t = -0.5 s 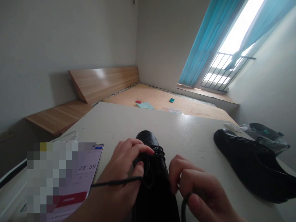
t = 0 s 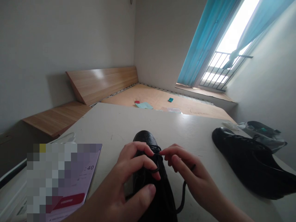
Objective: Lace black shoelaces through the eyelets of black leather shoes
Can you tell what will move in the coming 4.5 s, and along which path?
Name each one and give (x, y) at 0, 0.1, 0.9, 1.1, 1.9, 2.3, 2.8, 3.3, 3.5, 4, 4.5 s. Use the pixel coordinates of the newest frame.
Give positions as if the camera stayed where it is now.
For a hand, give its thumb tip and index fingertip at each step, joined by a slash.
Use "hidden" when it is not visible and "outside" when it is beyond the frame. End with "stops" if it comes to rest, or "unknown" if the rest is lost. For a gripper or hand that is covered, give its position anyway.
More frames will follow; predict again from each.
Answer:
black shoelace: (162, 165) (160, 166) (153, 161) (154, 160) (143, 172) (151, 158) (169, 149) (157, 153) (158, 153) (159, 154) (159, 156)
left hand: (147, 182)/(154, 176) (140, 184)/(150, 178) (145, 176)/(157, 158) (143, 186)/(154, 169) (125, 150)/(129, 163) (140, 152)/(142, 151) (141, 153)/(140, 154) (141, 149)/(139, 156) (142, 150)/(140, 154) unknown
right hand: (169, 155)/(160, 157) (164, 158)/(158, 155) (162, 168)/(165, 176) (165, 177)/(166, 174) (196, 211)/outside (162, 155)/(161, 157) (213, 136)/(214, 161) (180, 172)/(175, 192) (168, 155)/(163, 153) (162, 168)/(161, 161) outside

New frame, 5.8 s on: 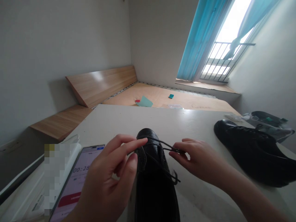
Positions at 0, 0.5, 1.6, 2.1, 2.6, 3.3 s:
black leather shoe: (155, 180) (155, 180) (157, 175) (153, 170) (155, 177) (155, 176)
black shoelace: (164, 149) (180, 128) (164, 169) (194, 161) (181, 152) (180, 166)
left hand: (134, 152)/(144, 140) (133, 146)/(130, 153) (167, 205)/(186, 186) (164, 205)/(189, 202) (172, 217)/(164, 186) (160, 189)/(148, 190)
right hand: (170, 152)/(178, 159) (210, 117)/(216, 136) (165, 191)/(156, 141) (181, 149)/(181, 164) (187, 156)/(184, 151) (167, 170)/(165, 176)

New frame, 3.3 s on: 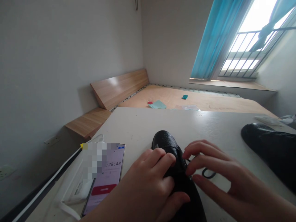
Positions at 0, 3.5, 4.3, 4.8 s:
black leather shoe: (177, 180) (176, 187) (174, 172) (174, 172)
left hand: (185, 193)/(171, 193) (161, 178)/(172, 145) (132, 139)/(144, 130) (144, 144)/(153, 137)
right hand: (192, 175)/(190, 181) (170, 177)/(162, 178) outside/(121, 205) unknown

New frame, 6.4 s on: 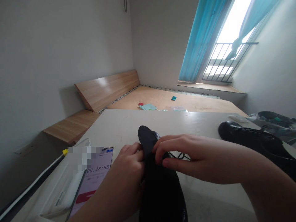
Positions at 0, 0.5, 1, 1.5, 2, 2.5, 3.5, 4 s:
black shoelace: (180, 156) (180, 156) (180, 156) (180, 156) (188, 136) (184, 90) (154, 139) (165, 158)
black insole: hidden (157, 173) hidden (167, 164) (170, 167) hidden hidden hidden
left hand: (154, 173)/(164, 173) (152, 173)/(160, 174) (136, 157)/(141, 169) (153, 174)/(158, 169) (155, 167)/(159, 162) (151, 164)/(159, 156) (145, 145)/(152, 145) (154, 160)/(154, 165)
right hand: (165, 168)/(159, 167) (175, 173)/(150, 148) (180, 175)/(161, 163) (186, 162)/(177, 139) (183, 123)/(188, 133) (254, 27)/(245, 69) (155, 182)/(157, 178) (169, 143)/(176, 148)

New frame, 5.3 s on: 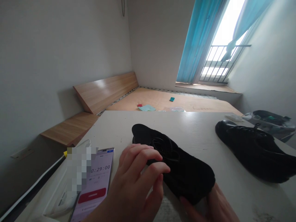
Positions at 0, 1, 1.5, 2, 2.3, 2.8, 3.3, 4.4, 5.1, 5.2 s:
black leather shoe: (178, 176) (119, 113) (121, 113) stops
black shoelace: (166, 149) (119, 104) (121, 103) stops
black insole: (173, 157) (115, 104) stops
black leather shoe: (254, 151) (254, 151) (254, 151) (255, 149) (249, 151) (174, 182) (167, 170) (163, 170) (162, 173) (162, 174)
black shoelace: (253, 129) (253, 129) (253, 129) (253, 129) (252, 132) (161, 155) (169, 146) (165, 151) (163, 154) (164, 155)
left hand: (157, 171)/(168, 173) (159, 176)/(173, 175) (160, 176)/(173, 176) (162, 176)/(177, 178) (163, 179)/(176, 177) (160, 165)/(159, 149) (161, 179)/(170, 152) (155, 171)/(158, 160) (155, 175)/(152, 177) (158, 176)/(152, 180)
right hand: (187, 189)/(190, 169) (132, 117)/(134, 113) (139, 127)/(139, 122) (269, 155)/(275, 152) (253, 157)/(257, 154) unknown

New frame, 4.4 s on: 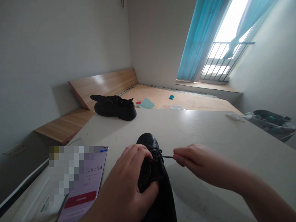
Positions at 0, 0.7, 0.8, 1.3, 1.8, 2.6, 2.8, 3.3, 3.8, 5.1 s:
black leather shoe: (156, 180) (155, 183) (155, 183) (156, 184) (155, 181) (156, 186) (157, 189) (155, 189) (157, 191) (159, 191)
black shoelace: (160, 155) (157, 160) (158, 162) (161, 172) (140, 176) (160, 171) (164, 175) (152, 166) (164, 161) (164, 175)
left hand: (150, 176)/(153, 163) (149, 180)/(146, 184) (152, 182)/(145, 187) (161, 178)/(138, 186) (98, 142)/(100, 180) (154, 169)/(151, 174) (161, 167)/(154, 186) (123, 170)/(139, 158) (134, 164)/(147, 163) (158, 176)/(161, 155)
right hand: (173, 155)/(186, 168) (163, 169)/(155, 168) (164, 175)/(155, 170) (167, 182)/(160, 176) (166, 191)/(171, 192) (159, 164)/(157, 169) (168, 170)/(170, 173) (158, 175)/(163, 178) (185, 132)/(194, 153) (162, 168)/(159, 171)

